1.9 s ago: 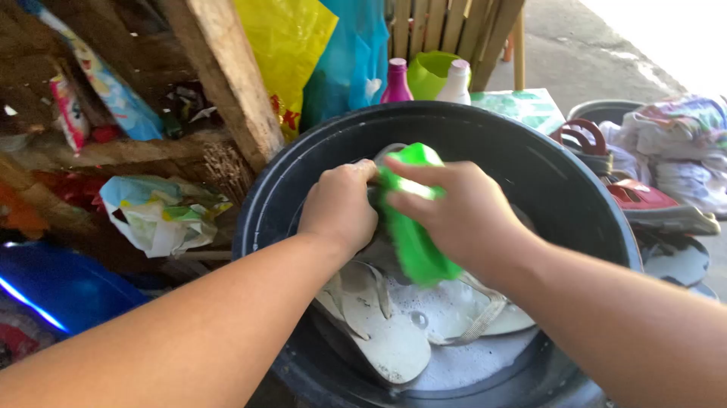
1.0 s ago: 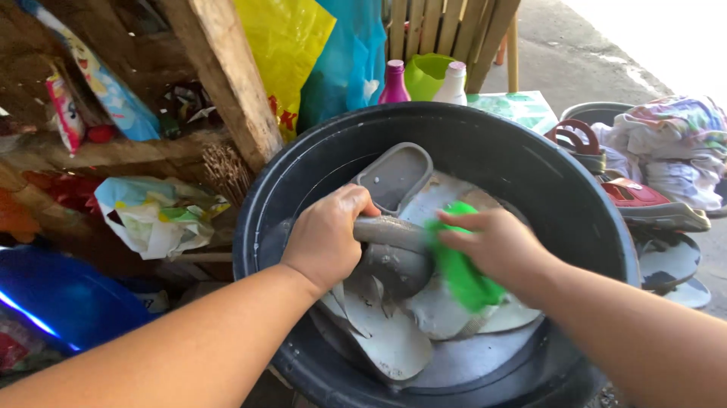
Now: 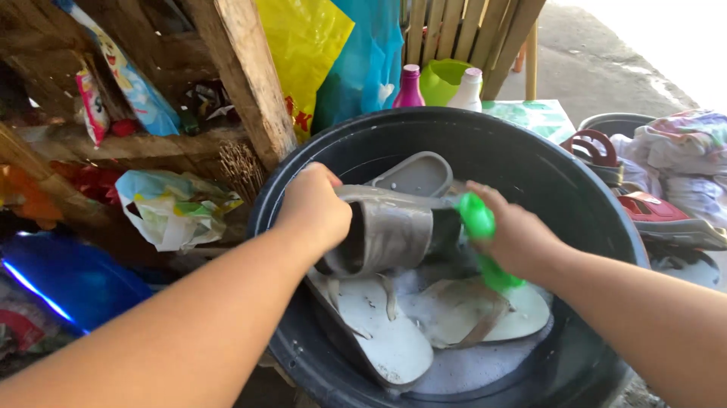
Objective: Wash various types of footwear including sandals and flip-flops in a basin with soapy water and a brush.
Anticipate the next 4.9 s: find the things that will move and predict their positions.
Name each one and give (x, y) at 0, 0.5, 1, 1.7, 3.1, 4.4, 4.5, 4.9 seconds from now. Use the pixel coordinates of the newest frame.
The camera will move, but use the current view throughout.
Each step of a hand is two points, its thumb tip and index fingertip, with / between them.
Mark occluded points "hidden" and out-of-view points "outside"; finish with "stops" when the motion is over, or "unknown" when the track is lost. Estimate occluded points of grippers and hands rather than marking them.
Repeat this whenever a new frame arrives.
green scrub brush: (486, 240) (468, 237) (415, 228) (430, 228) (461, 215) (525, 223) (471, 203) (448, 224)
gray slide sandal: (392, 230) (396, 235) (390, 257) (394, 249) (418, 250) (408, 221) (392, 227) (374, 231)
left hand: (339, 206)/(338, 189) (354, 224)/(355, 208) (377, 227)/(379, 215) (377, 236)/(382, 218) (396, 207)/(430, 213) (381, 235)/(378, 213) (372, 233)/(379, 210) (343, 235)/(362, 216)
right hand: (474, 238)/(471, 183) (450, 226)/(446, 204) (390, 214)/(375, 187) (400, 224)/(393, 197) (430, 216)/(428, 187) (506, 188)/(494, 173) (429, 183)/(437, 158) (414, 215)/(419, 196)

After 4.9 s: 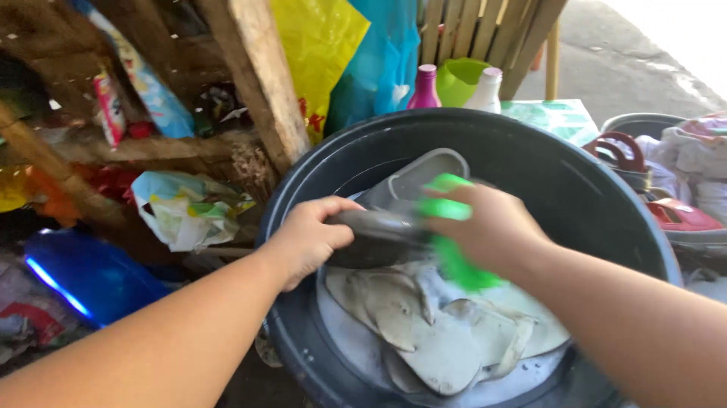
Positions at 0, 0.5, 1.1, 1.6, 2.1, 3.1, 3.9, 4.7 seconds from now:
green scrub brush: (457, 232) (408, 235) (398, 240) (426, 246) (475, 247) (556, 258) (566, 163) (492, 215)
gray slide sandal: (381, 238) (361, 249) (354, 253) (367, 257) (392, 261) (424, 310) (456, 199) (425, 245)
left hand: (349, 242)/(369, 223) (347, 237)/(363, 221) (337, 238)/(351, 225) (337, 266)/(358, 251) (329, 284)/(351, 271) (458, 264)/(444, 241) (463, 234)/(457, 193) (404, 252)/(402, 220)
right hand: (422, 223)/(427, 203) (374, 232)/(377, 204) (366, 235)/(370, 209) (401, 244)/(396, 211) (453, 235)/(454, 216) (543, 246)/(553, 203) (544, 162)/(554, 137) (476, 195)/(509, 194)

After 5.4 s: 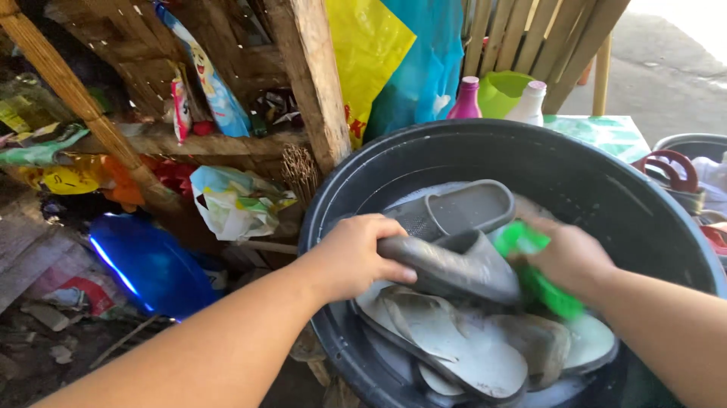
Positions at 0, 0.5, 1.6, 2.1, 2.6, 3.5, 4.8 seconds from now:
green scrub brush: (538, 269) (519, 246) (544, 250) (588, 272) (557, 310) (551, 227) (518, 251)
gray slide sandal: (452, 267) (437, 258) (446, 262) (464, 285) (449, 292) (437, 237) (389, 239)
left hand: (410, 279)/(408, 250) (408, 257)/(406, 247) (407, 272)/(402, 264) (368, 311)/(402, 296) (458, 269)/(461, 274) (511, 224)/(541, 240) (438, 167)/(529, 204)
right hand: (517, 257)/(527, 215) (486, 232)/(490, 206) (517, 252)/(512, 228) (562, 260)/(562, 243) (535, 315)/(514, 270) (533, 211)/(537, 179) (496, 258)/(496, 219)

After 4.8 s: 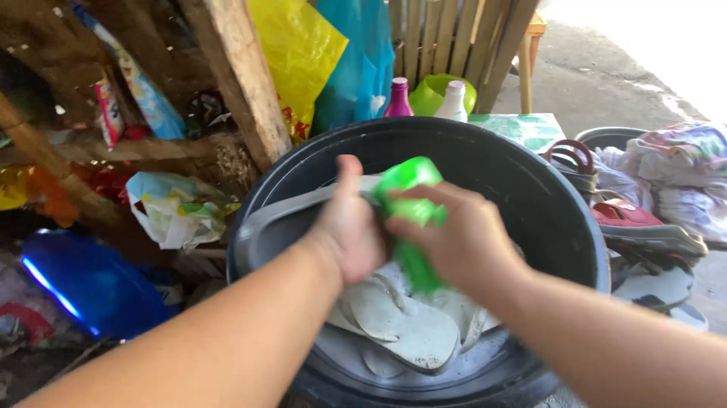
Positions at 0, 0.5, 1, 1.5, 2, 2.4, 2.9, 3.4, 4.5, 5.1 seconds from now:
green scrub brush: (412, 221) (411, 227) (464, 249) (461, 279) (416, 233) (369, 236) (384, 244) (372, 248) (487, 197) (492, 174)
gray slide sandal: (307, 221) (310, 221) (393, 249) (372, 226) (379, 252) (340, 259) (346, 256) (339, 260) (376, 229) (393, 171)
left hand: (344, 153)/(429, 183) (338, 156)/(429, 185) (378, 240)/(375, 257) (337, 206)/(311, 132) (335, 251)/(340, 228) (315, 262)/(331, 222) (306, 249)/(335, 228) (310, 254)/(333, 236) (406, 184)/(397, 173) (368, 131)/(371, 120)
right hand: (393, 228)/(394, 195) (388, 235)/(387, 201) (446, 251)/(441, 227) (457, 300)/(422, 262) (388, 234)/(384, 207) (340, 255)/(332, 223) (363, 240)/(366, 217) (356, 246)/(360, 221) (471, 191)/(492, 195) (502, 132)/(496, 155)

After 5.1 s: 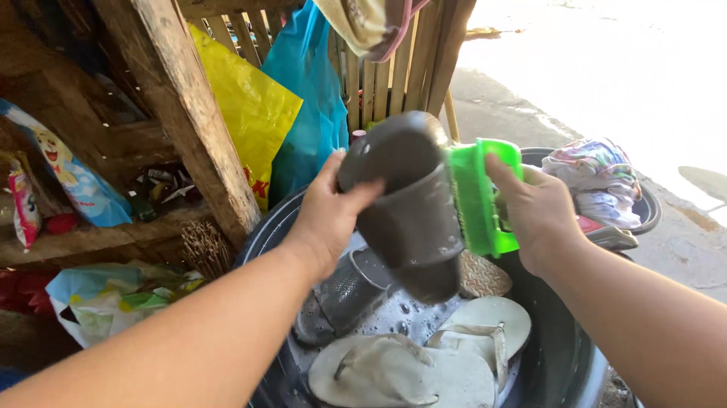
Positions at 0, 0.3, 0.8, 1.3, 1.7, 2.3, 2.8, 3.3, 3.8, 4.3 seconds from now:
green scrub brush: (484, 197) (463, 246) (443, 243) (455, 281) (411, 226) (349, 286) (355, 292) (372, 289) (335, 293) (377, 287)
gray slide sandal: (403, 209) (397, 268) (366, 271) (364, 293) (366, 291) (333, 311) (331, 314) (340, 305) stops
left hand: (376, 175)/(370, 164) (366, 266)/(357, 233) (319, 272)/(311, 247) (333, 310)/(319, 265) (318, 307)/(321, 269) (313, 305)/(329, 265) (316, 302)/(335, 282) (313, 314)/(340, 274) (316, 306)/(331, 288) (318, 310)/(335, 277)
right hand: (487, 161)/(481, 180) (451, 210)/(459, 235) (444, 257)/(440, 224) (453, 307)/(456, 296) (417, 228)/(434, 203) (345, 283)/(352, 212) (348, 284)/(342, 215) (353, 288)/(357, 211) (328, 296)/(330, 217) (357, 294)/(363, 220)

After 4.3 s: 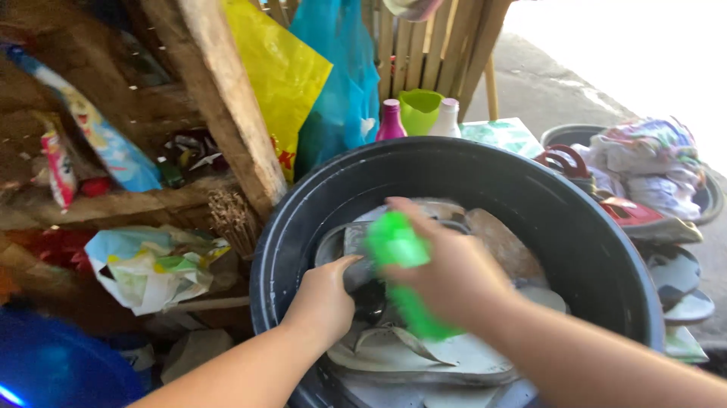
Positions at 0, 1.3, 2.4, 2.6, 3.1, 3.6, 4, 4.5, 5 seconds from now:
green scrub brush: (409, 274) (492, 244) (496, 303) (476, 222) (465, 202) (413, 143) (493, 188) (408, 232) (461, 264)
gray slide sandal: (368, 288) (429, 285) (393, 253) (382, 256) (366, 256) (344, 253) (362, 186) (413, 288) (387, 283)
left hand: (344, 293)/(363, 259) (364, 282)/(391, 250) (385, 224)/(380, 179) (393, 227)/(381, 187) (375, 208)/(366, 194) (333, 212)/(324, 200) (330, 152)/(327, 140) (362, 250)/(368, 236) (348, 265)/(352, 242)
right hand: (388, 281)/(397, 201) (450, 276)/(448, 228) (470, 304)/(455, 287) (452, 209)/(477, 154) (442, 198)/(461, 185) (408, 162)/(431, 164) (483, 176)/(495, 190) (375, 240)/(411, 222) (431, 254)/(456, 251)

